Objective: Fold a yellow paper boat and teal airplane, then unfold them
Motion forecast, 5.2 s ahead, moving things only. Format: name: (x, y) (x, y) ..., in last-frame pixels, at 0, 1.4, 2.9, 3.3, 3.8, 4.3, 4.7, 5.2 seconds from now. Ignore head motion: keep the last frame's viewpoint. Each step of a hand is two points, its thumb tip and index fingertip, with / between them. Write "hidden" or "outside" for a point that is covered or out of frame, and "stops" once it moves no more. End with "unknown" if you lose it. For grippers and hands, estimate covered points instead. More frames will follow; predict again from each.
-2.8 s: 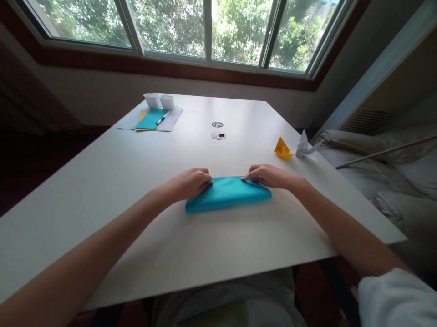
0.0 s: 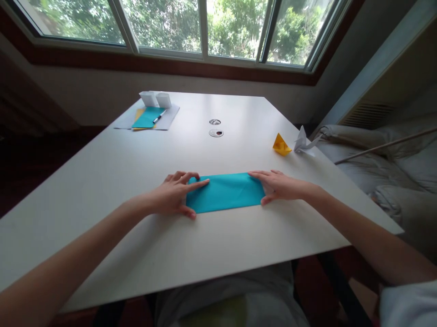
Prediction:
teal paper sheet: (226, 192) (217, 192) (219, 170) (226, 192) (225, 195) (228, 191) stops
left hand: (195, 215)/(207, 182) (203, 185)/(213, 177) (189, 165)/(191, 166) (188, 160)/(197, 164) (201, 181)/(202, 174) (198, 180)/(199, 171) (198, 177)/(198, 170) (196, 174)/(196, 168)
right hand: (259, 204)/(246, 174) (241, 179)/(234, 171) (253, 170)/(248, 162) (253, 175)/(244, 170) (250, 179)/(243, 171) (252, 174)/(246, 167) stops

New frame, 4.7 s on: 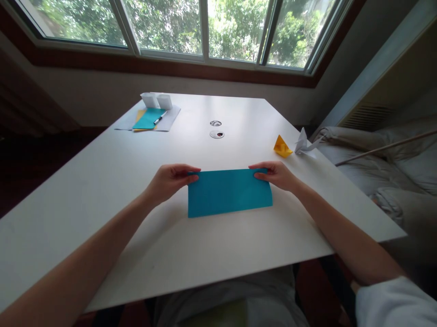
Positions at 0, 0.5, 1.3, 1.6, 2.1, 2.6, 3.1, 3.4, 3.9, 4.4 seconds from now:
left hand: (199, 179)/(200, 172) (197, 176)/(198, 170) (200, 179)/(203, 180) (202, 182)/(215, 184) (218, 197)/(217, 185) (216, 200)/(215, 186) (215, 213)/(214, 186) (214, 214)/(215, 186) (213, 214)/(215, 184) (191, 215)/(201, 184)
right hand: (255, 176)/(249, 169) (256, 174)/(249, 167) (251, 177)/(245, 175) (250, 177)/(246, 175) (237, 188)/(229, 186) (221, 246)/(218, 211) (223, 250)/(218, 211) (234, 249)/(223, 213) (269, 233)/(256, 210) (270, 231)/(256, 211)

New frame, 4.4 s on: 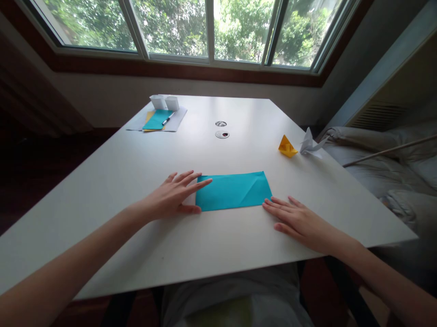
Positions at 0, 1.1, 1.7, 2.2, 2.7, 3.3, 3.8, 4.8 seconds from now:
teal paper sheet: (233, 191) (234, 189) (234, 190) (237, 191) (234, 183) (231, 185) (231, 180) (226, 173)
left hand: (199, 209)/(209, 181) (201, 209)/(207, 181) (200, 209)/(208, 181) (213, 222)/(220, 214) (217, 177)/(219, 177) (219, 179)/(218, 174) (216, 185)/(215, 175) (221, 199)/(228, 185)
right hand: (275, 226)/(261, 207) (224, 237)/(217, 209) (280, 219)/(269, 204) (259, 178)/(256, 169) (249, 171)/(246, 160) (241, 183)/(236, 172) (239, 219)/(228, 201) (262, 157)/(266, 151)

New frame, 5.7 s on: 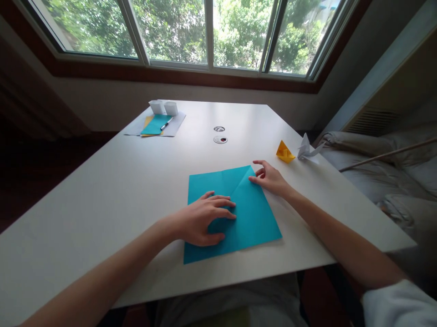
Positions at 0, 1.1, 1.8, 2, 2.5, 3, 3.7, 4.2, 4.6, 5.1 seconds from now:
left hand: (224, 236)/(238, 220) (229, 203)/(227, 178) (222, 190)/(221, 172) (222, 190)/(221, 172) (222, 190)/(220, 172) (221, 190)/(224, 173) (222, 190)/(224, 176) stops
right hand: (249, 178)/(252, 163) (243, 185)/(238, 183) (238, 195)/(230, 194) (236, 196)/(228, 195) (235, 198)/(227, 197) (236, 198)/(227, 196) (235, 198)/(226, 197) (235, 198)/(227, 198) (235, 198)/(228, 199) (230, 189)/(223, 181)

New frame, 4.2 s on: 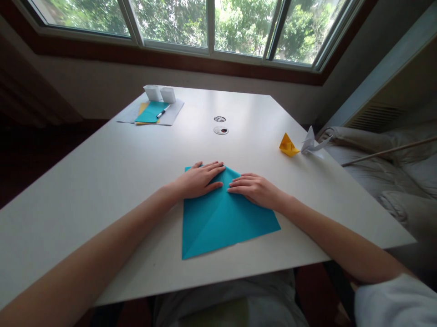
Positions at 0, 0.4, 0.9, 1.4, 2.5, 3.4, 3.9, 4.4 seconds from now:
teal paper sheet: (227, 208) (227, 208) (227, 207) (227, 207) (223, 172) (220, 164) (226, 167) (228, 168)
left hand: (223, 185)/(227, 168) (224, 185)/(227, 168) (223, 185)/(227, 169) (222, 185)/(226, 169) (205, 167)/(198, 163) (212, 179)/(211, 166) (217, 186)/(216, 168) (220, 189)/(220, 170)
right hand: (238, 193)/(228, 192) (237, 192)/(229, 194) (232, 183)/(224, 174) (229, 183)/(228, 174) (250, 201)/(242, 189) (260, 201)/(249, 176) (252, 192)/(246, 174) (265, 179)/(250, 175)

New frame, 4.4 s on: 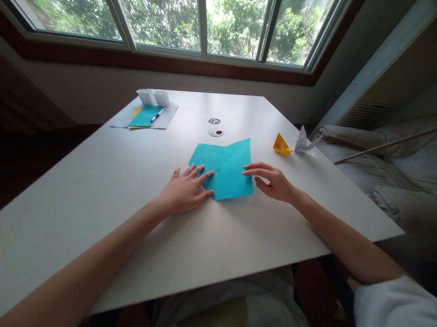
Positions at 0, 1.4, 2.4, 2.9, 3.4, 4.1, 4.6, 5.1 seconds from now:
teal paper sheet: (221, 170) (230, 177) (230, 176) (229, 176) (229, 176) (228, 174) (227, 175) (231, 175)
left hand: (214, 191)/(214, 172) (230, 205)/(227, 183) (229, 203)/(228, 184) (232, 201)/(228, 185) (234, 205)/(228, 185) (234, 211)/(236, 208) (237, 222)/(239, 207) (235, 222)/(237, 209)
right hand: (256, 179)/(242, 176) (240, 185)/(236, 183) (236, 192)/(234, 180) (235, 191)/(234, 180) (235, 191)/(233, 179) (239, 185)/(233, 179) (240, 195)/(233, 177) (263, 164)/(262, 148)

